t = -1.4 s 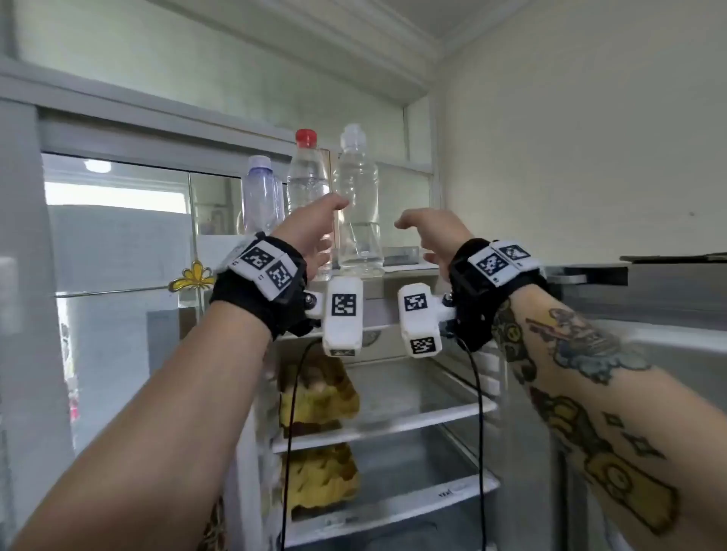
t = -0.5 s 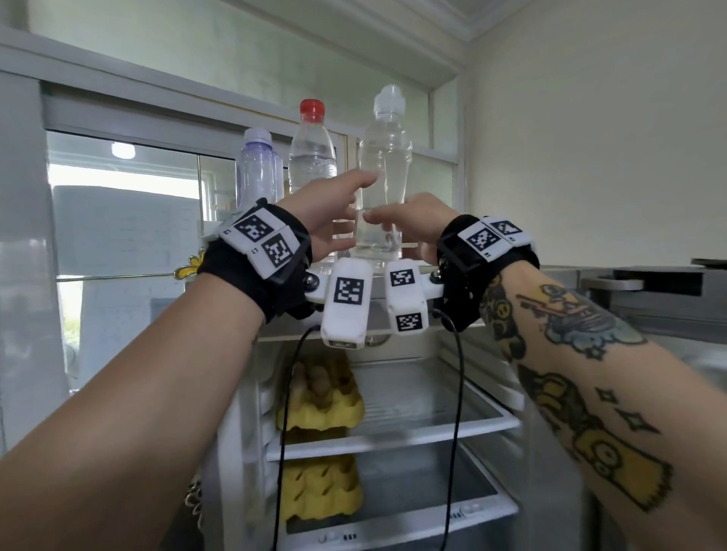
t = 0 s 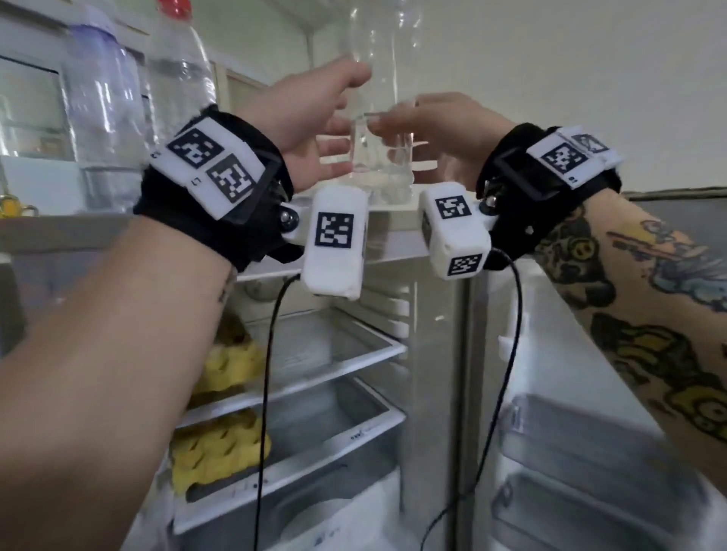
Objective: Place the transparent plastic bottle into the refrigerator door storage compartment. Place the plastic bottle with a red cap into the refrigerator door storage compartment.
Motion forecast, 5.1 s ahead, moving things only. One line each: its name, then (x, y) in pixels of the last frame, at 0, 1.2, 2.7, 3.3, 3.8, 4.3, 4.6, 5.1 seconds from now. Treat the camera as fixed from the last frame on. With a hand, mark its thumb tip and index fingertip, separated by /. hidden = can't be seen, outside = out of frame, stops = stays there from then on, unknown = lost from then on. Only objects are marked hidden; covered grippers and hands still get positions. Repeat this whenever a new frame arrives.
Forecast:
clear plastic bottle with translucent cap: (384, 93) (554, 345) (560, 369) (581, 368) stops
plastic bottle with red cap: (182, 97) (182, 97) (182, 97) (182, 97) (182, 97) (189, 110) (216, 90) (392, 130)
left hand: (370, 77)/(357, 107) (558, 358)/(540, 351) (551, 369)/(542, 372) (415, 229)/(415, 239) (136, 65)/(121, 77) (90, 84)/(75, 96) (191, 40)/(176, 59) (419, 134)/(392, 145)
right hand: (361, 129)/(374, 140) (531, 383)/(545, 358) (536, 376)/(571, 356) (406, 226)/(430, 205) (198, 140)/(223, 142) (152, 149)/(200, 154) (176, 139)/(213, 134) (371, 201)/(372, 168)

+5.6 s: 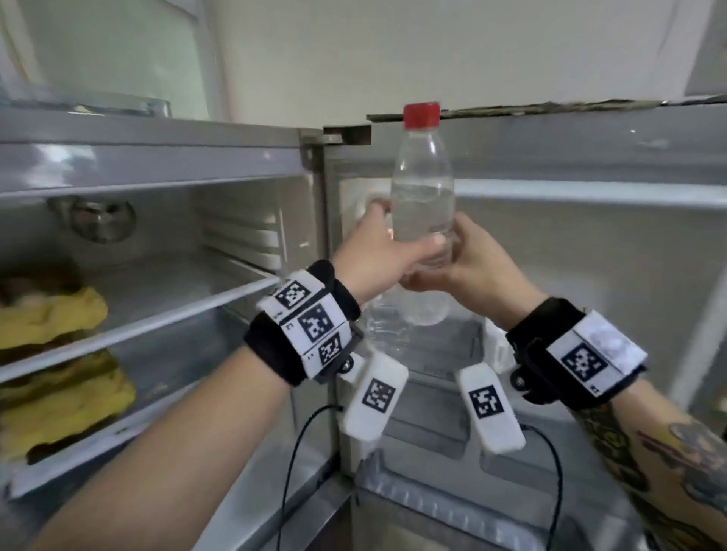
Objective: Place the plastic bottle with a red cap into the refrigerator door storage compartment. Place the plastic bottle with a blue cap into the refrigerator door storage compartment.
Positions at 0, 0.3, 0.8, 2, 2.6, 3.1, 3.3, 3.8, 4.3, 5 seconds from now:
plastic bottle with red cap: (423, 218) (440, 251) (442, 271) (437, 280) (435, 275) stops
blue-tinted plastic bottle with pale cap: outside outside outside outside outside outside outside outside (58, 8) (462, 261)
left hand: (450, 237)/(410, 206) (464, 273)/(429, 237) (447, 282)/(430, 249) (421, 308)/(414, 302) (375, 269)/(377, 264) outside outside outside outside/(58, 7) (482, 263)/(442, 248)
right hand: (398, 287)/(416, 230) (419, 309)/(437, 263) (420, 323)/(432, 281) (411, 321)/(448, 280) (350, 249)/(378, 214) outside/(17, 1) outside outside (21, 34)/(75, 28) (448, 289)/(462, 252)

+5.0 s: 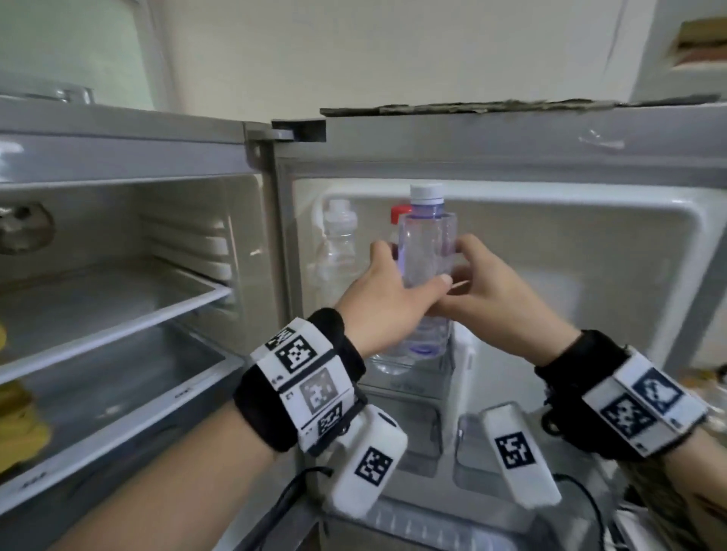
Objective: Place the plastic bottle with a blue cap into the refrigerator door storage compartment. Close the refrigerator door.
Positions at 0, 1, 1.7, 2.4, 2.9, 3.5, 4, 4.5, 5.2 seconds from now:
blue-tinted plastic bottle with pale cap: (426, 270) (443, 292) (437, 304) (437, 320) stops
refrigerator door: (494, 341) (494, 341) (494, 341) (494, 341) (494, 341) (494, 341) (494, 341) (494, 341) (494, 384)
left hand: (448, 272)/(405, 255) (453, 295)/(422, 263) (438, 310)/(416, 282) (436, 328)/(416, 323) (425, 337)/(415, 327) (405, 370)/(409, 363) (324, 474)/(336, 475) (383, 465)/(395, 470) outside/(659, 521)
right hand: (412, 304)/(427, 260) (428, 314)/(451, 275) (420, 327)/(446, 292) (420, 346)/(442, 315) (422, 346)/(444, 325) (548, 398)/(595, 380) outside/(723, 376) (714, 360)/(655, 376) outside

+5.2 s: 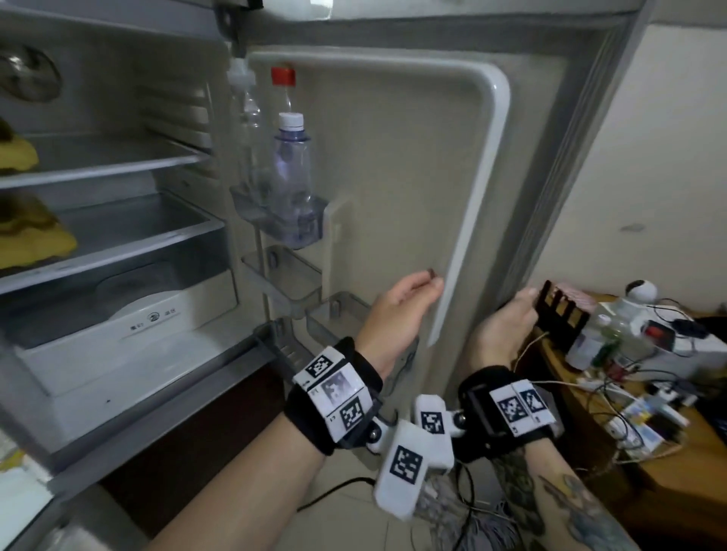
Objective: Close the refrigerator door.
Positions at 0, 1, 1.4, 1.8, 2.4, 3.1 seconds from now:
refrigerator door: (386, 222) (134, 213) (115, 183) (114, 181) (135, 185) (142, 180)
left hand: (439, 281)/(437, 272) outside outside outside outside outside
right hand: (532, 292)/(519, 298) (1, 431)/(50, 377) outside outside outside outside

